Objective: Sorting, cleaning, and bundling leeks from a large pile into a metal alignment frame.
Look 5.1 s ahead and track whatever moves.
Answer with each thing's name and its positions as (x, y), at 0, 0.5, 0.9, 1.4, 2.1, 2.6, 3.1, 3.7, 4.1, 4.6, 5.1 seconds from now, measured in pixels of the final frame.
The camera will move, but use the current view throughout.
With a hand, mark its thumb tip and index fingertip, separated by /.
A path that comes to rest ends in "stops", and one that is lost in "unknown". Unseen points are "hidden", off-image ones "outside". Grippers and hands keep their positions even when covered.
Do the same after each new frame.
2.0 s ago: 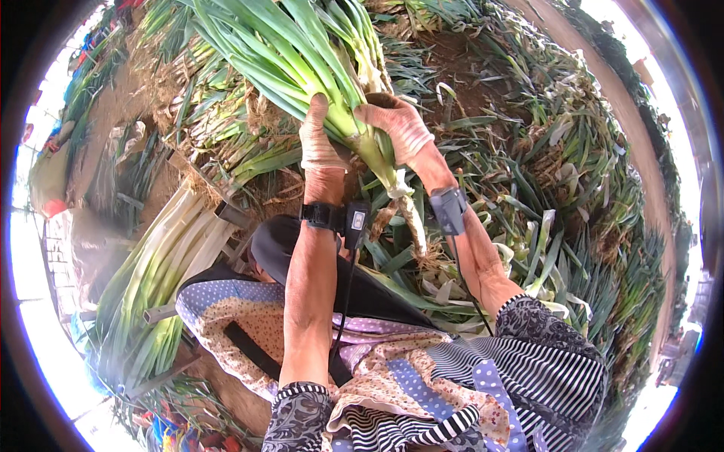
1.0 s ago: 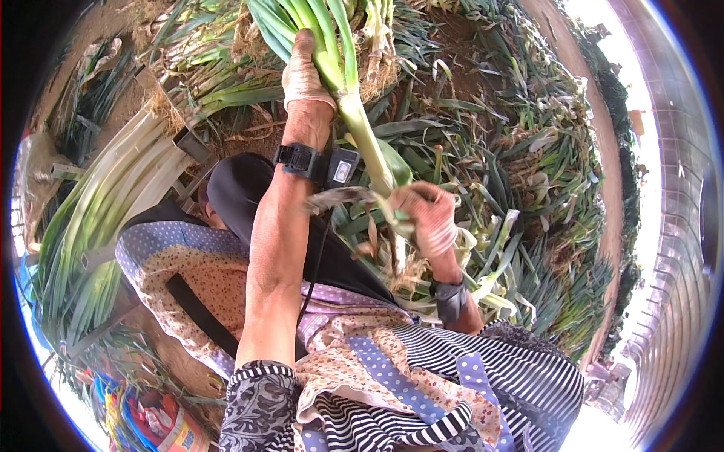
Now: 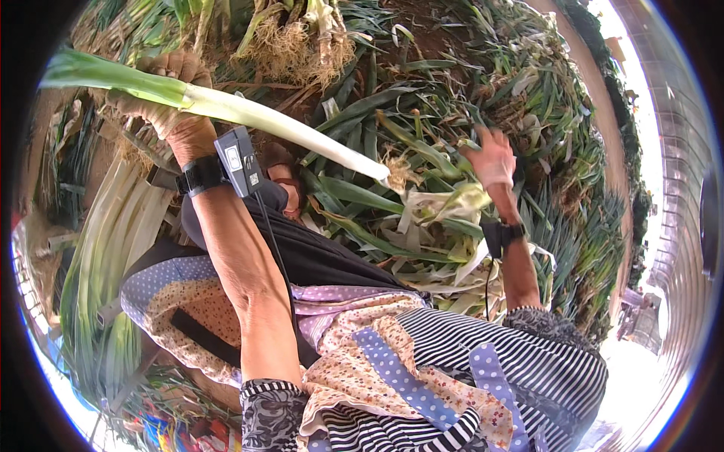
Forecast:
large leek with straight white stalk: (226, 107) (249, 81) (240, 83) (245, 87) (259, 104) (275, 100) (269, 117) (259, 131) (262, 128) (285, 125) (288, 114)
left hand: (109, 113)/(144, 76) (127, 60)/(199, 18) (147, 65)/(185, 34) (150, 74)/(204, 33) (157, 90)/(235, 68) (176, 63)/(238, 26) (140, 94)/(211, 40) (128, 86)/(189, 44) (150, 54)/(189, 46) (170, 63)/(200, 56) (184, 53)/(212, 53)
right hand: (459, 155)/(473, 135) (396, 159)/(408, 140) (362, 129)/(404, 85) (330, 52)/(343, 31) (307, 69)/(318, 45) (317, 68)/(322, 45) (330, 152)/(325, 138) (426, 234)/(432, 234) (431, 208)/(440, 188) (401, 222)/(412, 194) (483, 264)/(485, 257)

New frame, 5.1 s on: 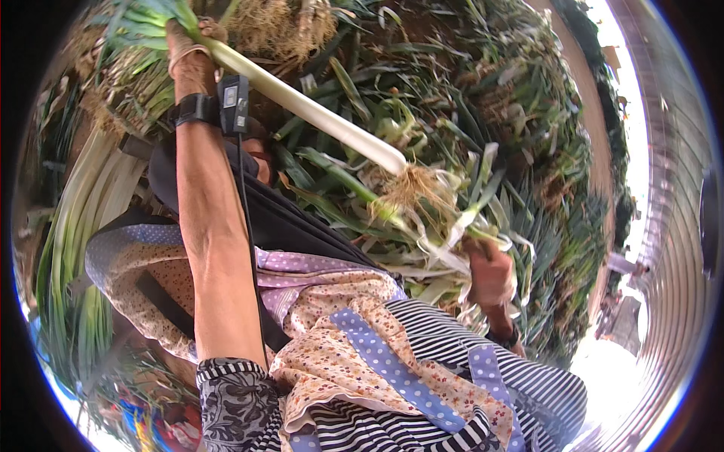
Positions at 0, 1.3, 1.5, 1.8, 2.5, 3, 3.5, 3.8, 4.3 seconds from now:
large leek with straight white stalk: (262, 81) (44, 236) (54, 230) (58, 227) (58, 227) (58, 237) (74, 196) (101, 213) (106, 208)
right hand: (458, 241)/(460, 234) (129, 100)/(114, 87) (131, 122)/(118, 118) (155, 117)/(153, 114) (169, 112)/(172, 109) (169, 111)/(172, 108) (170, 109)/(170, 106) (166, 110)/(169, 108) (143, 126)/(138, 115)

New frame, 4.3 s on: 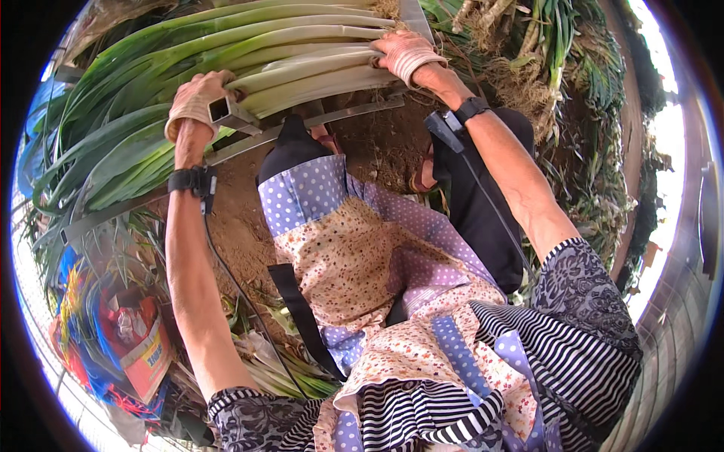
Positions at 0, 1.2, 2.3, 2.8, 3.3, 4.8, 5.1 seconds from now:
large leek with straight white stalk: (271, 77) (246, 81) (246, 81) (246, 81) (246, 81) hidden hidden
leek with curved white stalk: hidden hidden hidden hidden hidden (538, 177) (556, 193)
left hand: (231, 103)/(226, 79) (140, 99)/(126, 96) (161, 258)/(156, 260) (257, 233)/(252, 229) (211, 177)/(209, 173) (531, 120)/(522, 130) (550, 141)/(546, 150)
right hand: (377, 59)/(376, 44) (399, 62)/(398, 56) (392, 61)/(392, 58) (381, 33)/(386, 28) (513, 164)/(514, 161) (509, 261)/(507, 252) (501, 289)/(518, 283)

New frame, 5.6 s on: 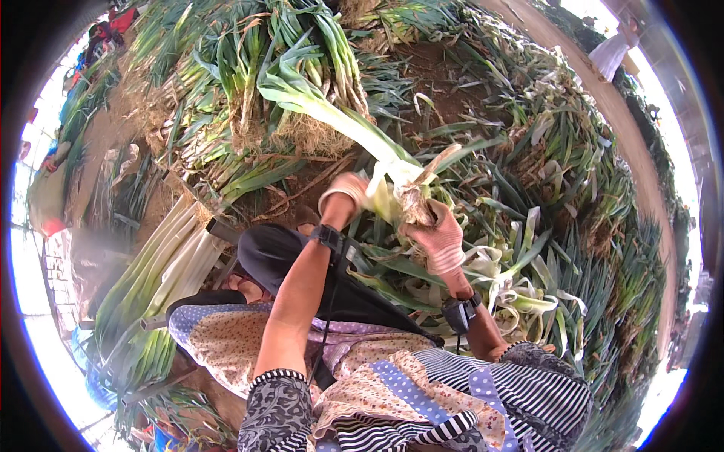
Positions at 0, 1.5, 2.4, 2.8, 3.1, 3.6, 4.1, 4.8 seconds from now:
leek with curved white stalk: (368, 136) (336, 188) (343, 197) (322, 175) (340, 174) (341, 171) (317, 174) (306, 176)
pale outer leek sheath: hidden (347, 225) (452, 290) (537, 262) (515, 269) (515, 269) hidden hidden
long green leek leaf: hidden hidden hidden hidden (287, 110) (296, 118) (430, 169) hidden
left hand: (380, 199)/(375, 202) (255, 120)/(291, 115) (229, 153)/(250, 142) (213, 152)/(237, 136) (246, 132)/(286, 120) (247, 120)/(276, 111) (194, 142)/(230, 131) (188, 147)/(223, 143)
right hand: (413, 234)/(435, 210) (374, 189)/(366, 183) (470, 305)/(470, 297) (551, 269)/(554, 258) (365, 165)/(340, 145) (321, 121)/(318, 119) (498, 242)/(499, 250) (398, 209)/(413, 177)

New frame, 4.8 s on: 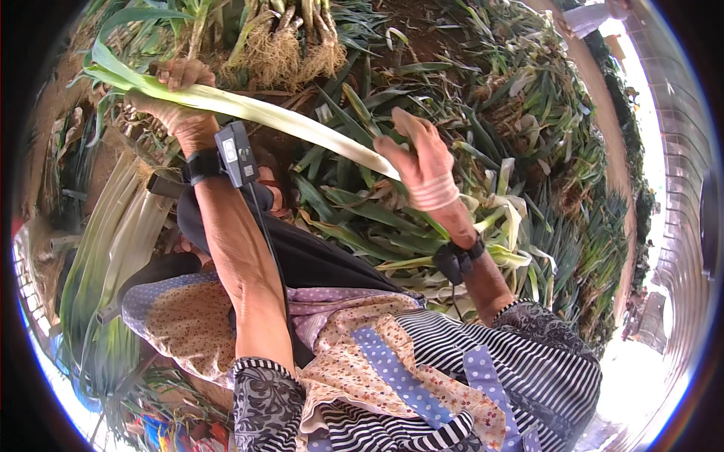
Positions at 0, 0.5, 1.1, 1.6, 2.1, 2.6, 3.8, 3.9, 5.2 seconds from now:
leek with curved white stalk: (260, 113) (234, 116) (252, 127) (261, 130) (260, 133) (272, 111) (258, 87) (260, 77) (241, 74)
left hand: (117, 97)/(157, 84) (122, 102)/(163, 76) (135, 96)/(189, 61) (142, 95)/(194, 72) (130, 88)/(174, 74) (121, 97)/(155, 75) (165, 65)/(184, 62) (175, 61)/(198, 55) (172, 57)/(206, 43)
right hand: (376, 152)/(395, 114) (301, 102)/(313, 82) (313, 119)/(311, 98) (325, 160)/(319, 154) (385, 186)/(391, 186) (465, 209)/(469, 203) (431, 143)/(455, 117) (362, 136)/(392, 93) (322, 98)/(331, 69)

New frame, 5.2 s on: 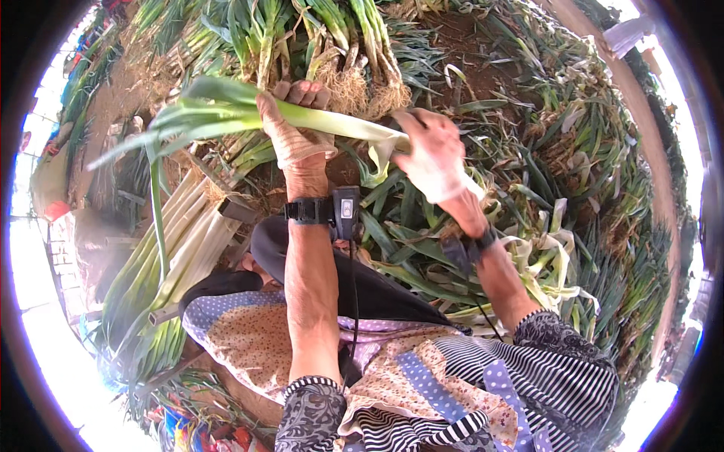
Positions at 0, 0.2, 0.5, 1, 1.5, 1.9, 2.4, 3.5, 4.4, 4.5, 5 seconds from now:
leek with curved white stalk: (322, 121) (332, 113) (356, 118) (337, 129) (342, 134) (334, 142) (314, 162) (318, 180) (324, 177) (323, 176) (324, 167)
white strip of leek skin: (380, 156) (368, 137) (379, 129) (458, 196) (542, 231) (547, 235) hidden hidden hidden hidden hidden
left hand: (254, 96)/(287, 86) (232, 111)/(259, 105) (252, 119)/(285, 114) (215, 133)/(241, 131) (219, 123)/(241, 123) (206, 132)/(238, 125) (211, 134)/(258, 126) (204, 138)/(248, 130) (216, 125)/(250, 123) (215, 127)/(249, 124) (228, 115)/(270, 114)
right hand: (398, 149)/(406, 121) (389, 191)/(407, 151) (356, 144)/(375, 123) (463, 243)/(466, 236) (558, 256)/(560, 252) (454, 175)/(478, 144) (369, 134)/(378, 116) (490, 231)/(495, 228) (423, 223)/(421, 220) (443, 205)/(439, 207) (447, 198)/(455, 179)

